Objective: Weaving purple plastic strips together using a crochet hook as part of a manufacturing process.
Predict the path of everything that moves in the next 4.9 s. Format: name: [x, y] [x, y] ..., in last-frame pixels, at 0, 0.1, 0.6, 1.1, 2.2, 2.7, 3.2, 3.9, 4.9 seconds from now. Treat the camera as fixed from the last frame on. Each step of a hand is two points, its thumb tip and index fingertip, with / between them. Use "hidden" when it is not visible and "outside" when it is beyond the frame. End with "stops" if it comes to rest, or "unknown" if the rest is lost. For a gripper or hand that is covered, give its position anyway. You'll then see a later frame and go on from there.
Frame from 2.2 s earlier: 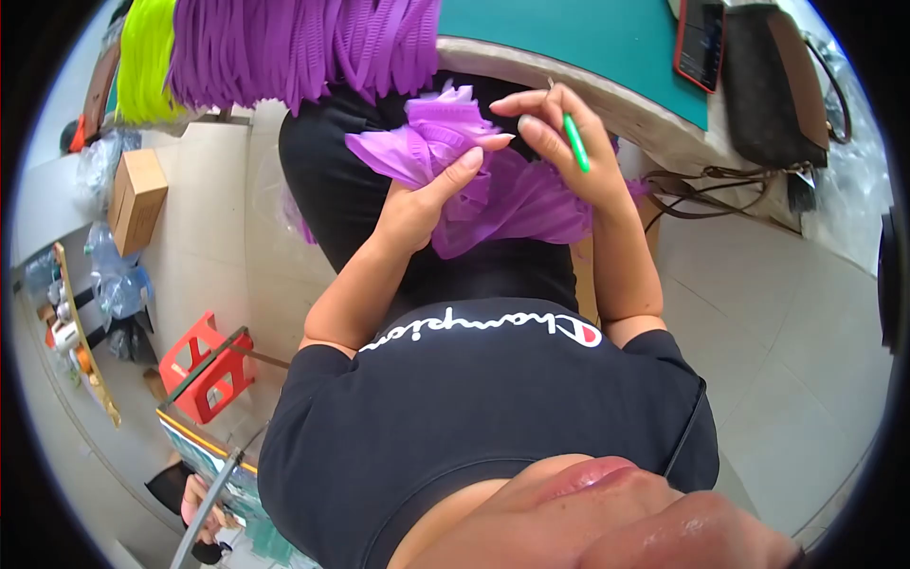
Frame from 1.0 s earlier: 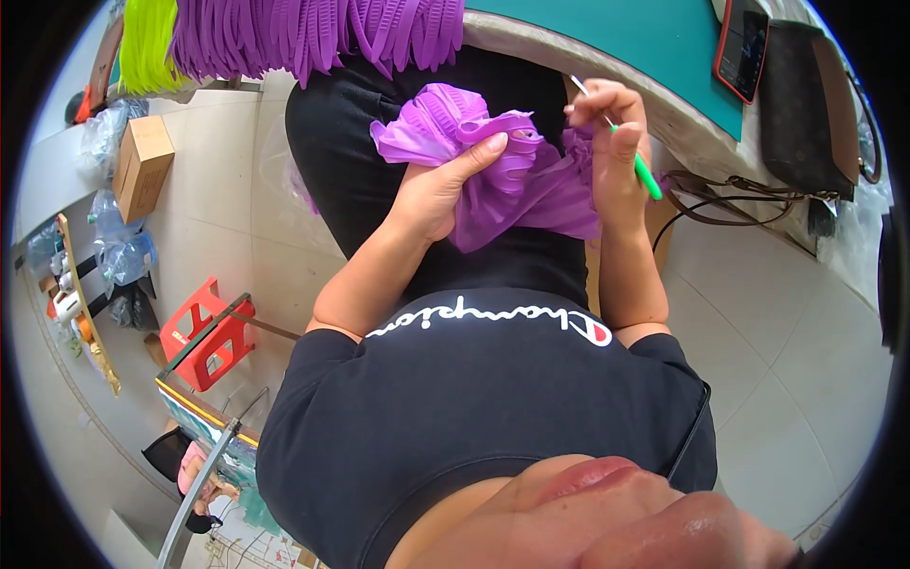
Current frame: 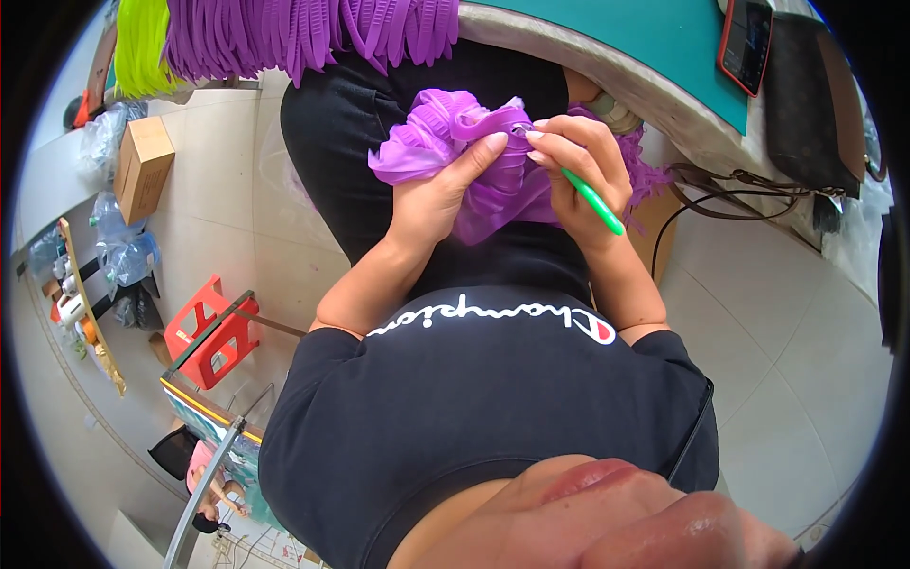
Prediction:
purple molded plastic strip sheet: [481, 156] [481, 157] [482, 158] [476, 150] [479, 158] [476, 161] [473, 155] [479, 161] [443, 161]
green-handled crochet hook: [579, 186] [583, 179] [601, 135] [576, 149] [592, 158] [586, 160] [591, 166] [575, 204] [685, 210]
left hand: [499, 136]/[495, 124] [498, 134]/[494, 122] [486, 125]/[499, 114] [492, 134]/[507, 118] [489, 128]/[487, 115] [491, 133]/[495, 122] [485, 129]/[488, 119] [497, 148]/[504, 135] [433, 178]/[424, 138]
right hand: [532, 147]/[535, 137] [538, 146]/[542, 135] [566, 128]/[546, 129] [532, 142]/[530, 136] [530, 149]/[574, 143] [518, 148]/[562, 145] [533, 147]/[574, 147] [528, 151]/[565, 178] [702, 193]/[658, 135]

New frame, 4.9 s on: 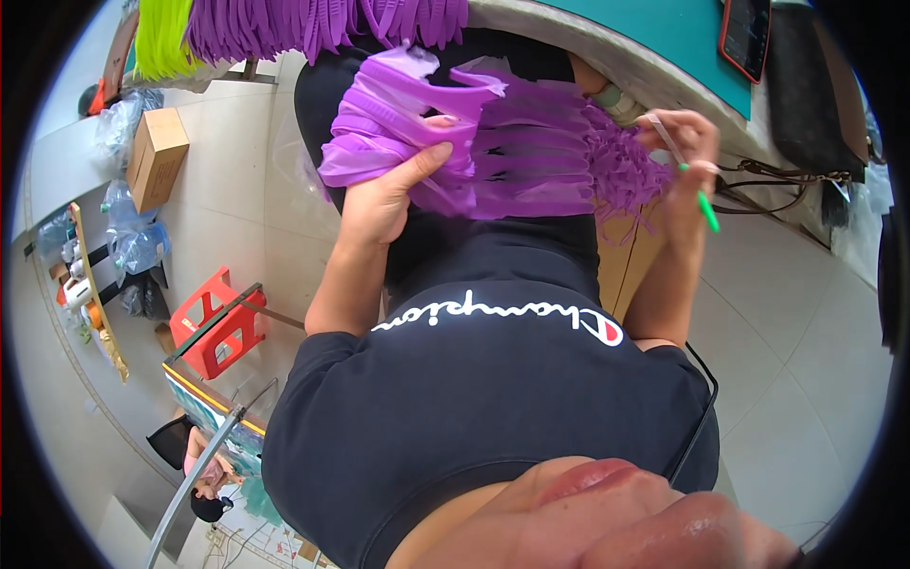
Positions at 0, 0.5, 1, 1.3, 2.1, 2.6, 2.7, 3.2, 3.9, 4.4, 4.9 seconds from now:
purple molded plastic strip sheet: [455, 135] [472, 126] [473, 118] [472, 113] [460, 114] [472, 113] [475, 108] [479, 102] [479, 103] [477, 113] [463, 103]
green-handled crochet hook: [694, 188] [619, 138] [614, 133] [634, 162] [724, 162] [612, 120] [609, 117] [623, 122] [601, 166] [825, 328] [629, 112]
left hand: [445, 151]/[438, 113] [505, 132]/[489, 93] [509, 123]/[484, 90] [499, 112]/[473, 80] [414, 85]/[433, 60] [492, 136]/[483, 91] [490, 127]/[485, 89] [521, 123]/[516, 90] [513, 114]/[506, 87] [371, 75]/[387, 62] [484, 110]/[472, 74]
right hand: [709, 166]/[666, 117] [563, 137]/[561, 128] [553, 125]/[558, 117] [587, 112]/[599, 112] [687, 147]/[683, 146] [577, 120]/[565, 119] [574, 114]/[560, 114] [583, 114]/[570, 110] [551, 127]/[564, 119] [832, 303]/[829, 293] [589, 107]/[576, 107]

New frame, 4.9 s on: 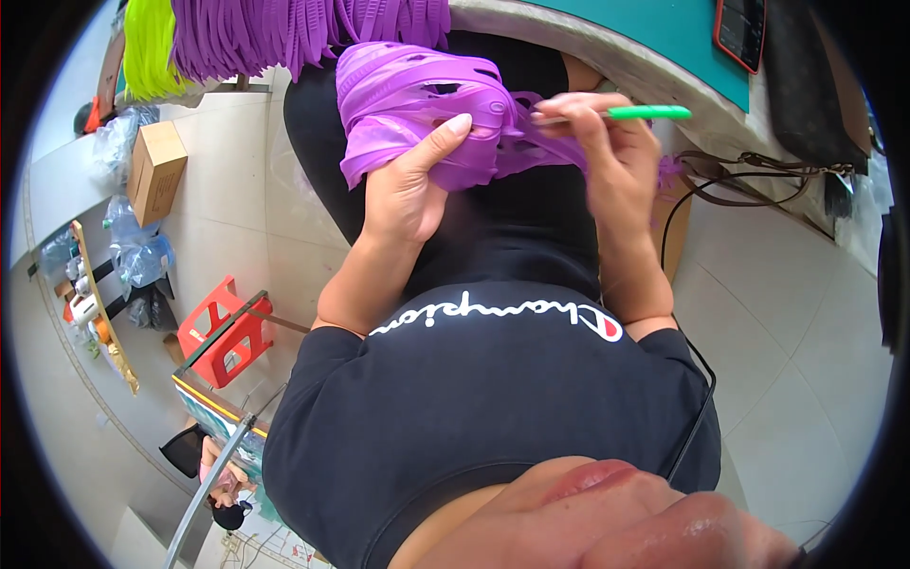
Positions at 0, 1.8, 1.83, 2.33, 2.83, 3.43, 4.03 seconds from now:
green-handled crochet hook: [626, 112] [599, 112] [599, 114] [598, 134] [763, 176] [768, 192] [588, 119]
left hand: [464, 120]/[449, 80] [467, 116]/[463, 94] [468, 116]/[464, 94] [473, 116]/[467, 95] [442, 110]/[437, 84] [390, 91]/[421, 64] [495, 144]/[424, 72]
right hand: [581, 109]/[566, 109] [553, 105]/[538, 100] [553, 107]/[538, 100] [538, 119]/[538, 105] [746, 141]/[741, 137] [747, 177]/[741, 175] [543, 122]/[530, 119]

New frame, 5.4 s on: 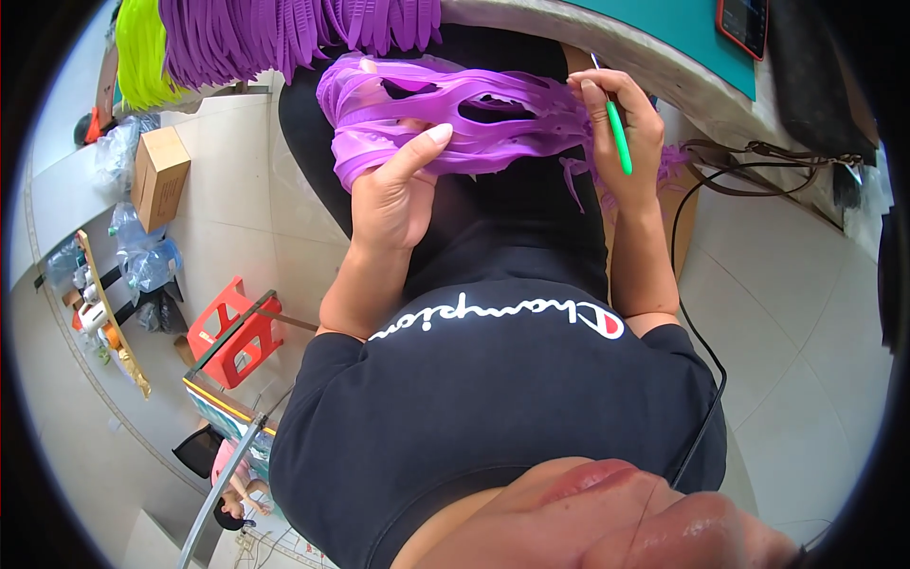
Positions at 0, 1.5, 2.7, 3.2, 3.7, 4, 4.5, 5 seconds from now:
purple molded plastic strip sheet: [448, 111] [425, 104] [399, 86] [390, 93] [391, 93] [387, 93] [372, 95] [450, 89]
green-handled crochet hook: [616, 122] [735, 159] [580, 134] [572, 127] [565, 130] [572, 129] [624, 203] [764, 186]
thin purple plastic scrap strip: hidden hidden [456, 95] [247, 139] [166, 152] [73, 229] [565, 190] hidden
left hand: [444, 133]/[402, 68] [271, 177]/[271, 185] [447, 90]/[434, 96] [156, 168]/[159, 176] [80, 198]/[84, 204] [55, 228]/[59, 231] [506, 222]/[519, 179] [380, 123]/[379, 102]
right hand: [583, 87]/[579, 81] [726, 136]/[713, 121] [532, 120]/[567, 124] [531, 118]/[565, 118] [526, 116]/[557, 117] [533, 114]/[565, 117] [550, 205]/[608, 190] [706, 114]/[720, 122]

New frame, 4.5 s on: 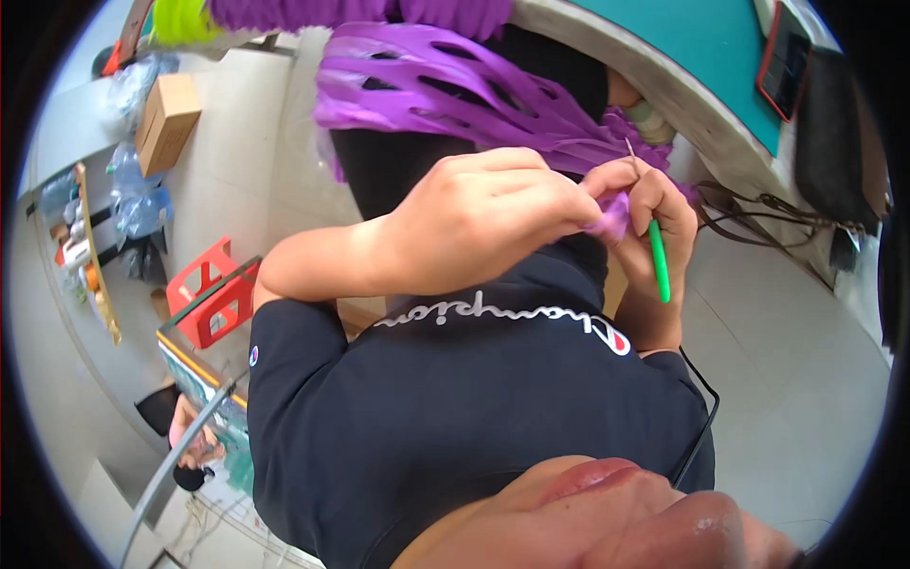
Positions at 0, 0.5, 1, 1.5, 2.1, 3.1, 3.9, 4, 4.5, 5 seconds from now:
purple molded plastic strip sheet: [458, 88] [512, 101] [513, 101] [472, 95] [460, 106] [457, 121] [466, 123] [462, 123] [453, 111] [459, 106]
green-handled crochet hook: [654, 239] [768, 246] hidden hidden [577, 123] [564, 130] [564, 88] [530, 89] [549, 79] [749, 46]
pink-handled scissors: hidden hidden hidden outside [537, 83] [535, 99] [544, 74] [516, 78] [540, 74] [720, 32]
left hand: [552, 234]/[577, 199] [439, 115]/[444, 94] [443, 92]/[436, 89] [445, 122]/[460, 85] [455, 86]/[467, 74] [464, 87]/[472, 88] [466, 108]/[470, 98] [470, 109]/[469, 99] [349, 17]/[350, 15] [607, 248]/[644, 205]
right hand: [591, 228]/[641, 225] [732, 175]/[741, 184] outside outside [587, 128]/[572, 90] [574, 139]/[559, 100] [550, 116]/[542, 85] [525, 116]/[518, 85] [526, 112]/[528, 85] [724, 53]/[728, 35]

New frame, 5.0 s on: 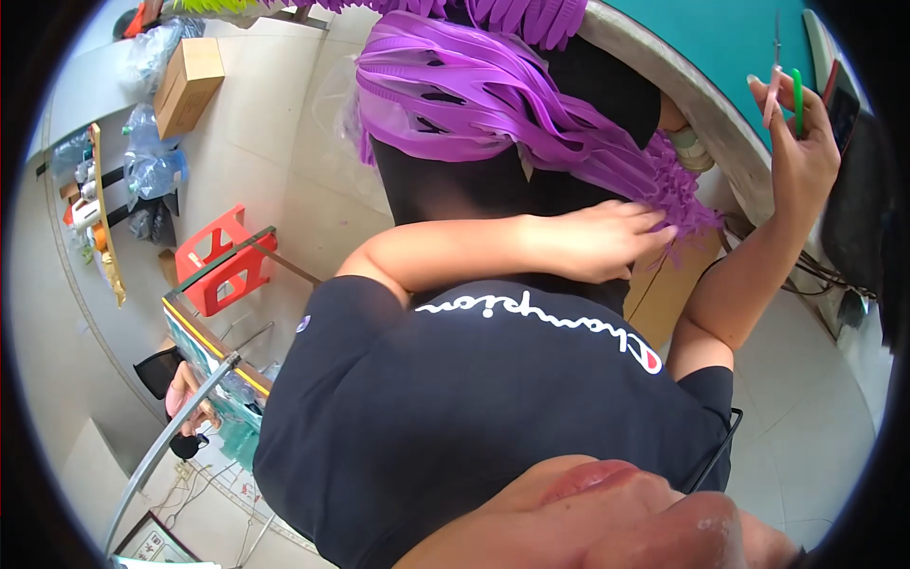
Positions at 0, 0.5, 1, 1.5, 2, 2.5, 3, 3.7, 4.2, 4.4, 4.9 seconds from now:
purple molded plastic strip sheet: [491, 102] [496, 103] [515, 108] [504, 95] [498, 97] [496, 91] [514, 101] [510, 98] [509, 109] [508, 115] [506, 122]
green-handled crochet hook: [796, 88] [620, 112] [705, 114] [589, 130] [585, 139] [567, 175] [773, 278] [638, 191] [567, 217] [581, 202] [579, 224]
pink-handled scissors: [775, 74] [754, 43] stops
left hand: [627, 265]/[669, 228] [438, 161]/[427, 180] [457, 119]/[502, 107] [480, 116]/[480, 97] [482, 119]/[474, 95] [489, 119]/[484, 98] [465, 104]/[447, 76] [455, 138]/[459, 120] [475, 144]/[481, 124] [473, 160]/[496, 136] [460, 152]/[498, 148]
right hand: [771, 90]/[777, 72] [619, 122]/[632, 101] [680, 115]/[669, 121] [546, 121]/[530, 107] [542, 128]/[528, 111] [537, 133]/[532, 121] [771, 266]/[770, 261] [601, 179]/[593, 167] [538, 242]/[531, 244] [549, 230]/[542, 235] [540, 229]/[540, 228]

